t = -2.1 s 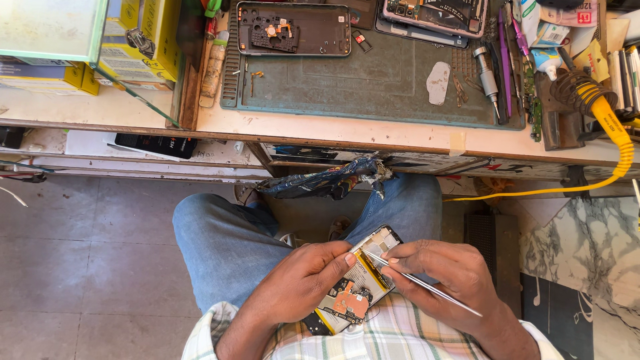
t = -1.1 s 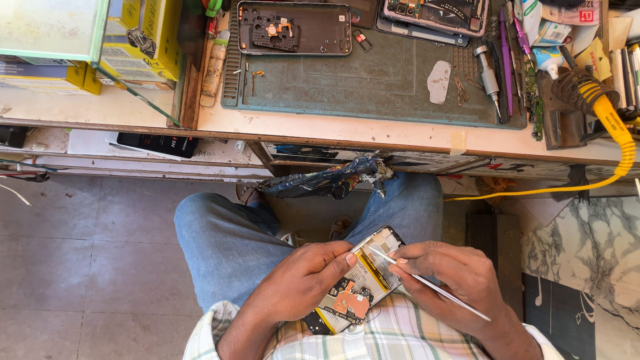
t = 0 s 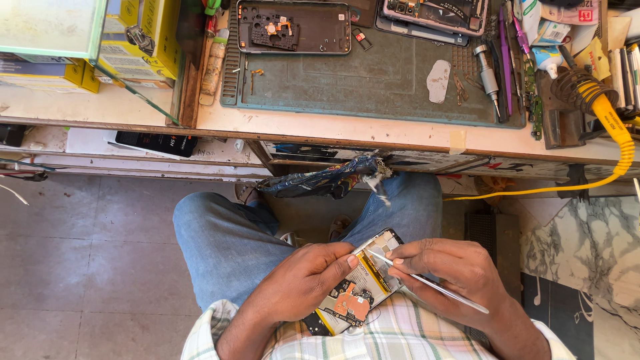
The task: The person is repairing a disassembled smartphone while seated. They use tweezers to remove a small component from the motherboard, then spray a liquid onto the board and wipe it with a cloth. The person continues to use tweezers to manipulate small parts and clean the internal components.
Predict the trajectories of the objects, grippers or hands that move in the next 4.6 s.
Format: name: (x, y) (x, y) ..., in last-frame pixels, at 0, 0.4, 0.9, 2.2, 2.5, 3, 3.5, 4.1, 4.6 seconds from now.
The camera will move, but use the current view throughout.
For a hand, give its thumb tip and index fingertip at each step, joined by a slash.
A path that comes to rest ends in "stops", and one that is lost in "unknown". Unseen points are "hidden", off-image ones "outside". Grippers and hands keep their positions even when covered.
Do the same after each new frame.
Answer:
metal tweezers: (427, 282) (425, 280) (438, 271) (438, 265) (437, 264) (439, 269) (440, 271) (436, 271) (435, 273)
right hand: (396, 275)/(401, 267) (395, 274)/(402, 269) (405, 267)/(412, 263) (407, 269)/(415, 262) (405, 266)/(416, 261) (407, 269)/(418, 263) (406, 269)/(417, 266) stops

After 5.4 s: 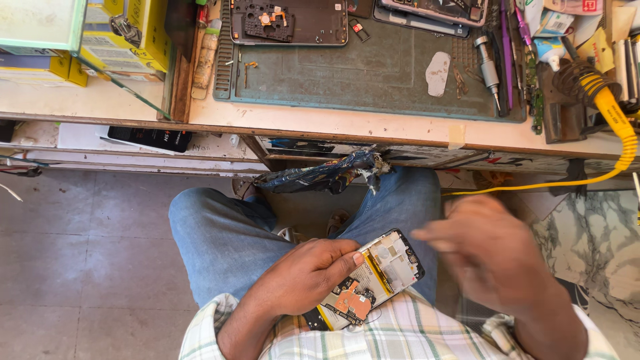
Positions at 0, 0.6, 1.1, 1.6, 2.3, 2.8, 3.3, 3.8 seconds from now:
disassembled smartphone with exposed battery and board: (363, 281) (361, 285) (358, 288) (356, 288) (359, 284) (356, 282) (345, 243) (372, 114)
metal tweezers: (417, 282) (402, 292) (397, 288) (439, 278) (482, 199) (487, 199) (477, 215) (468, 204)
left hand: (363, 255)/(358, 274) (366, 260)/(356, 275) (365, 260)/(354, 274) (360, 259)/(352, 275) (356, 256)/(350, 273) (352, 254)/(355, 273) (337, 213)/(346, 230) (362, 77)/(366, 88)
right hand: (423, 256)/(416, 239) (381, 265)/(390, 255) (380, 257)/(385, 252) (398, 255)/(401, 245) (456, 196)/(444, 206) (466, 184)/(454, 210) (436, 204)/(434, 200) (436, 194)/(434, 188)

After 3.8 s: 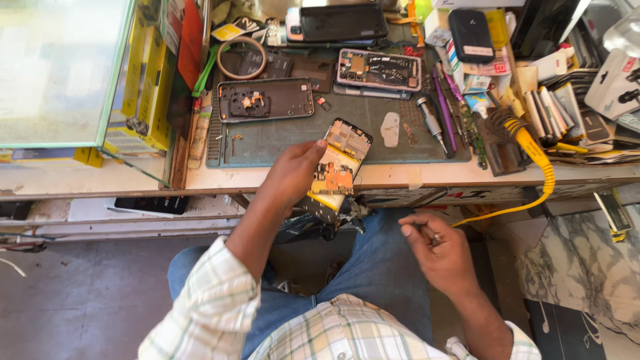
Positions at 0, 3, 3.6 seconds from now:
disassembled smartphone with exposed battery and board: (337, 170) (337, 144) (337, 144)
metal tweezers: (432, 238) (408, 143) (408, 143)
left hand: (324, 142)/(332, 149) (322, 179)/(311, 112) (322, 183)/(309, 118)
right hand: (405, 231)/(403, 226) outside/(614, 40) (414, 268)/(357, 255)

